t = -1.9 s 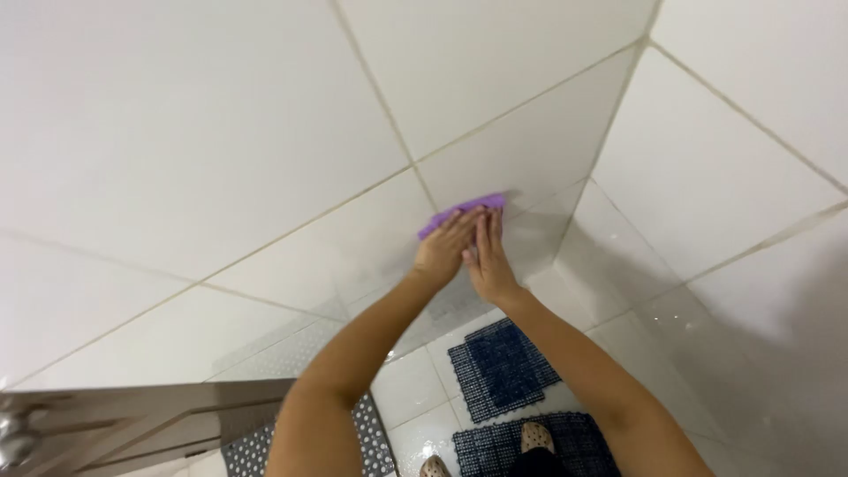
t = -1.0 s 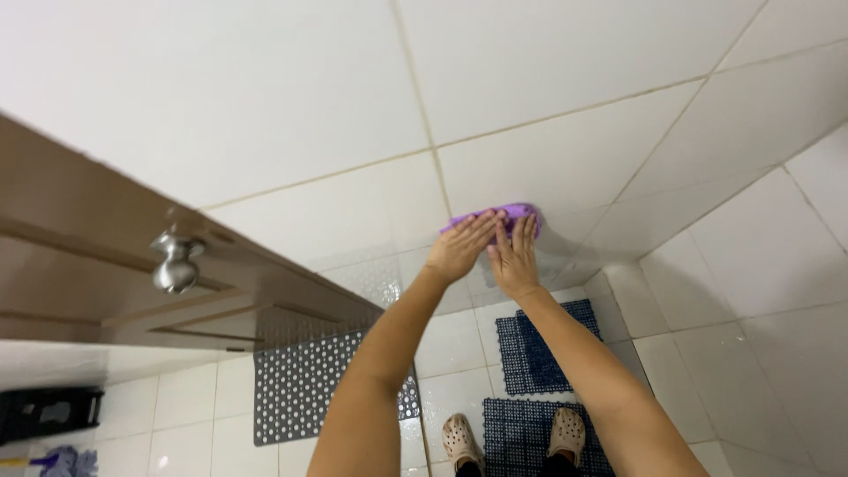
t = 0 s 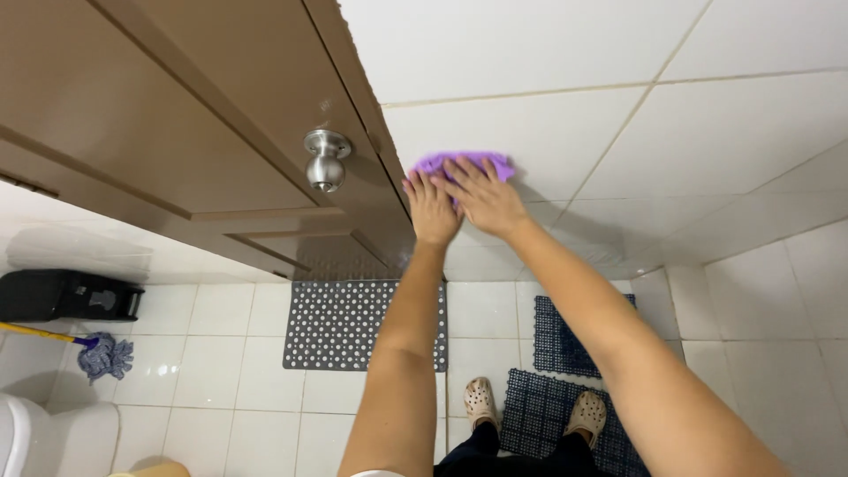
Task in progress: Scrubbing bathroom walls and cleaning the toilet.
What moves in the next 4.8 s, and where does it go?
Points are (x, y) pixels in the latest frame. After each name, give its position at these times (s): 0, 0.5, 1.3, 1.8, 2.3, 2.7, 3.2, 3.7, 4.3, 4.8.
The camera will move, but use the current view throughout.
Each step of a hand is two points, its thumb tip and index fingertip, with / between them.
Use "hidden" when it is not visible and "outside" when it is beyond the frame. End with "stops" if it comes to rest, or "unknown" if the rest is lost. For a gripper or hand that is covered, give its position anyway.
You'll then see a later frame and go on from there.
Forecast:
purple cleaning cloth: (460, 170) (265, 74) (262, 66) (245, 103) (298, 22) (260, 130) (227, 68) outside outside outside
left hand: (463, 199)/(436, 168) (312, 78)/(264, 64) (310, 97)/(281, 54) (282, 124)/(257, 85) (336, 47)/(308, 4) (289, 153)/(259, 128) (265, 93)/(212, 79) outside outside outside
right hand: (457, 204)/(435, 176) (308, 88)/(276, 40) (302, 105)/(271, 50) (277, 146)/(233, 89) (316, 65)/outside (290, 172)/(246, 135) (250, 109)/(198, 105) outside outside outside

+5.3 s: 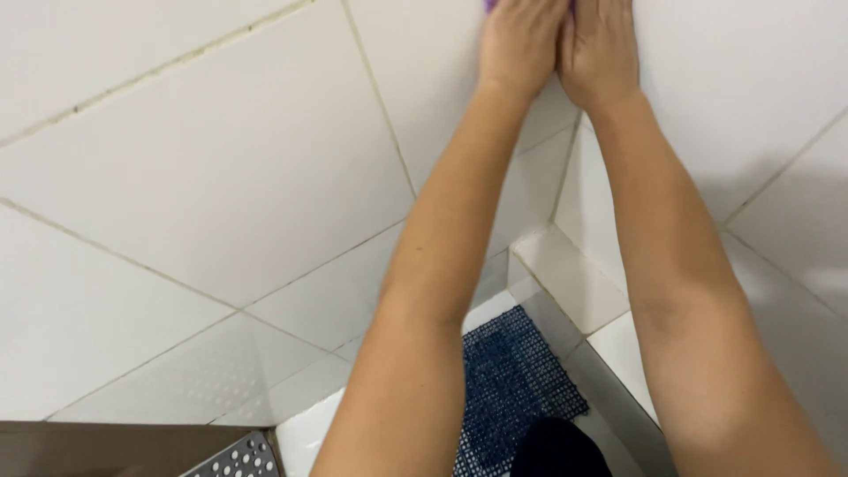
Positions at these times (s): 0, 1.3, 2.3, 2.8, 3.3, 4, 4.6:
purple cleaning cloth: hidden (324, 331) (593, 198) (749, 131) (536, 247) (697, 236) (709, 149)

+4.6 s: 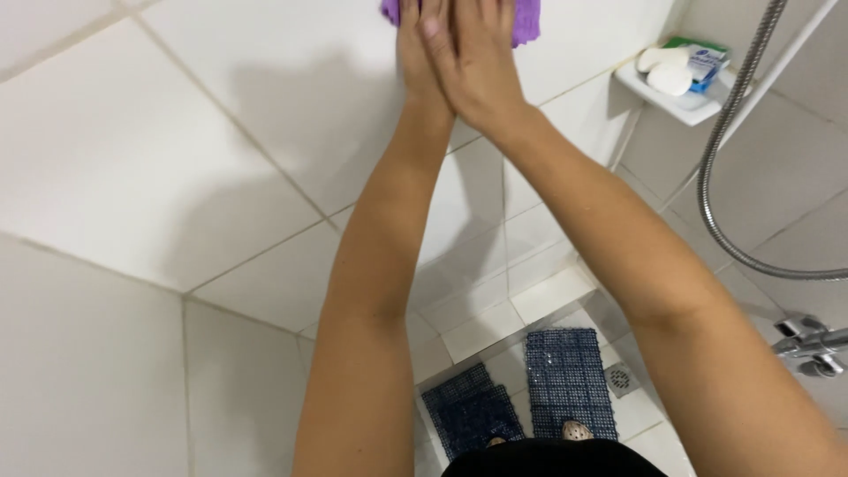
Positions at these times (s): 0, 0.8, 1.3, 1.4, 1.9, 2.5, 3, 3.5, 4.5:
purple cleaning cloth: (464, 13) (427, 30) (442, 60) (431, 54) (499, 114) (455, 223) (390, 124) (459, 157) (363, 73)
left hand: (473, 17)/outside (433, 78)/(442, 27) (438, 60)/(439, 25) (440, 83)/(443, 39) (484, 145)/(508, 109) (441, 243)/(467, 223) (423, 164)/(407, 114) (481, 189)/(479, 157) (412, 98)/(382, 50)
right hand: (432, 26)/outside (429, 76)/(435, 34) (450, 29)/(446, 25) (449, 71)/(445, 42) (495, 143)/(498, 112) (436, 259)/(457, 222) (424, 169)/(395, 140) (472, 192)/(457, 173) unknown

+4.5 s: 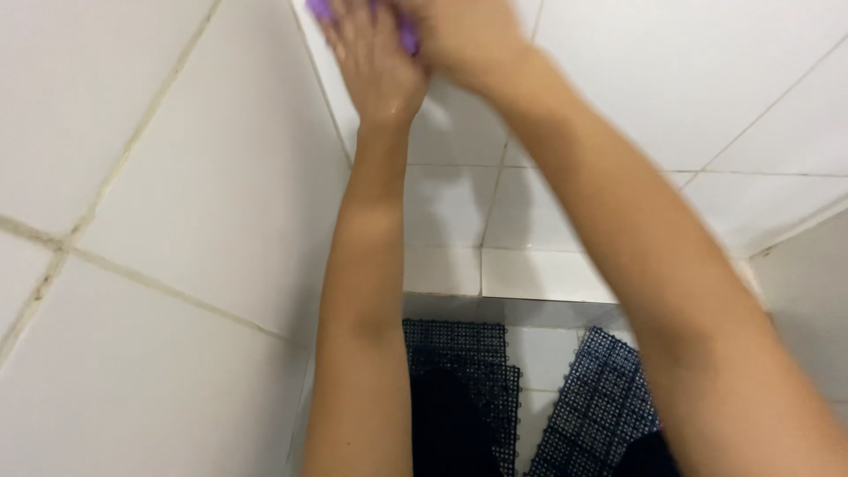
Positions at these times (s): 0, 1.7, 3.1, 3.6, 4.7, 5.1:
purple cleaning cloth: (368, 16) hidden (339, 203) (539, 171) (458, 269) (324, 210)
left hand: (428, 35)/outside (695, 82)/(703, 71) (357, 217)/(335, 189) (534, 190)/(562, 168) (454, 286)/(463, 260) (333, 231)/(321, 209)

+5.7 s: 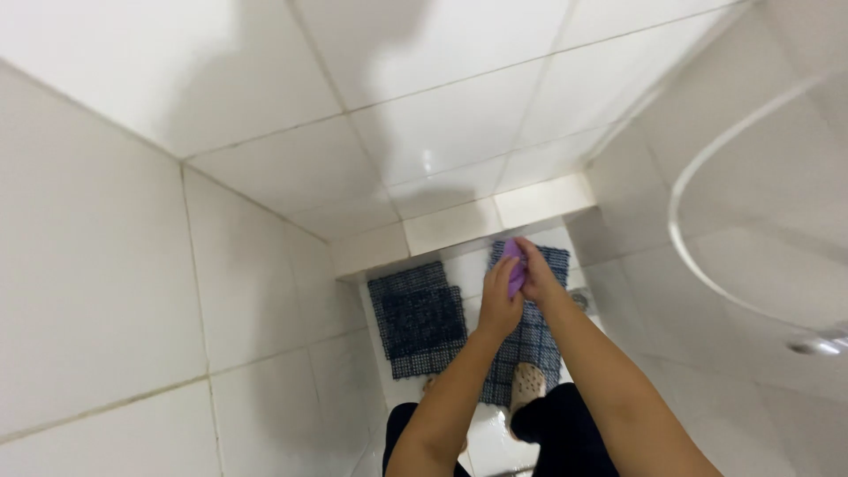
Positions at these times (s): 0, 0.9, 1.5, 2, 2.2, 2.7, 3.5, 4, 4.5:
purple cleaning cloth: (514, 266) (613, 129) (636, 179) (753, 400) (830, 474) outside outside stops
left hand: (515, 287)/(511, 255) (636, 67)/(638, 93) (675, 145)/(670, 148) (799, 398)/(807, 388) outside outside outside outside outside
right hand: (520, 236)/(504, 246) (629, 117)/(615, 116) (667, 163)/(662, 164) (807, 416)/(845, 421) outside outside outside outside outside

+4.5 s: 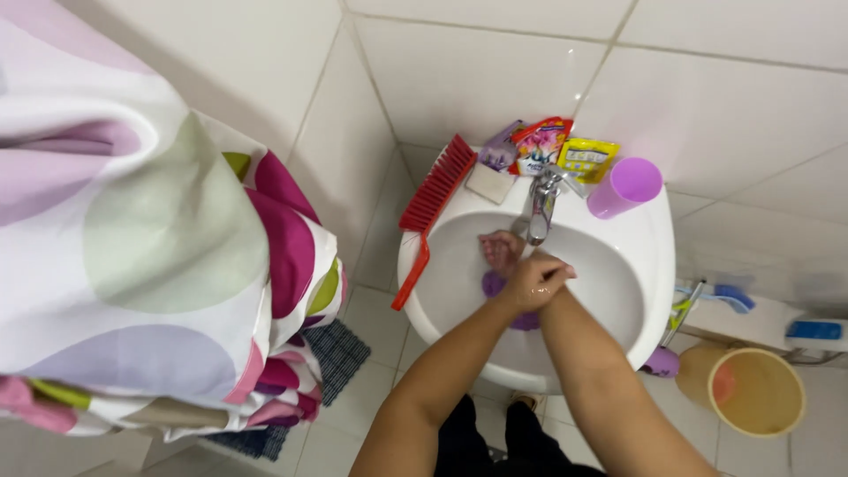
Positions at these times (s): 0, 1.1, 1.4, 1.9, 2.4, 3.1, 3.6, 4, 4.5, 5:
purple cleaning cloth: (511, 299) (491, 291) (499, 271) (510, 278) (542, 258) (504, 255) (491, 274) (486, 282) (473, 290) (457, 282)
left hand: (573, 275)/(573, 276) (488, 246)/(489, 246) (485, 248)/(482, 259) (462, 241)/(452, 251) (518, 276)/(508, 255) (517, 260)/(504, 257) (497, 278)/(488, 261) (453, 255)/(459, 262) (438, 239)/(433, 232) (496, 235)/(490, 241)
right hand: (492, 242)/(488, 248) (493, 277)/(491, 259) (505, 270)/(512, 258) (518, 269)/(529, 260) (571, 242)/(557, 240) (517, 238)/(505, 243) (514, 270)/(506, 258) (538, 274)/(536, 267) (491, 284)/(504, 284) (478, 256)/(473, 251)

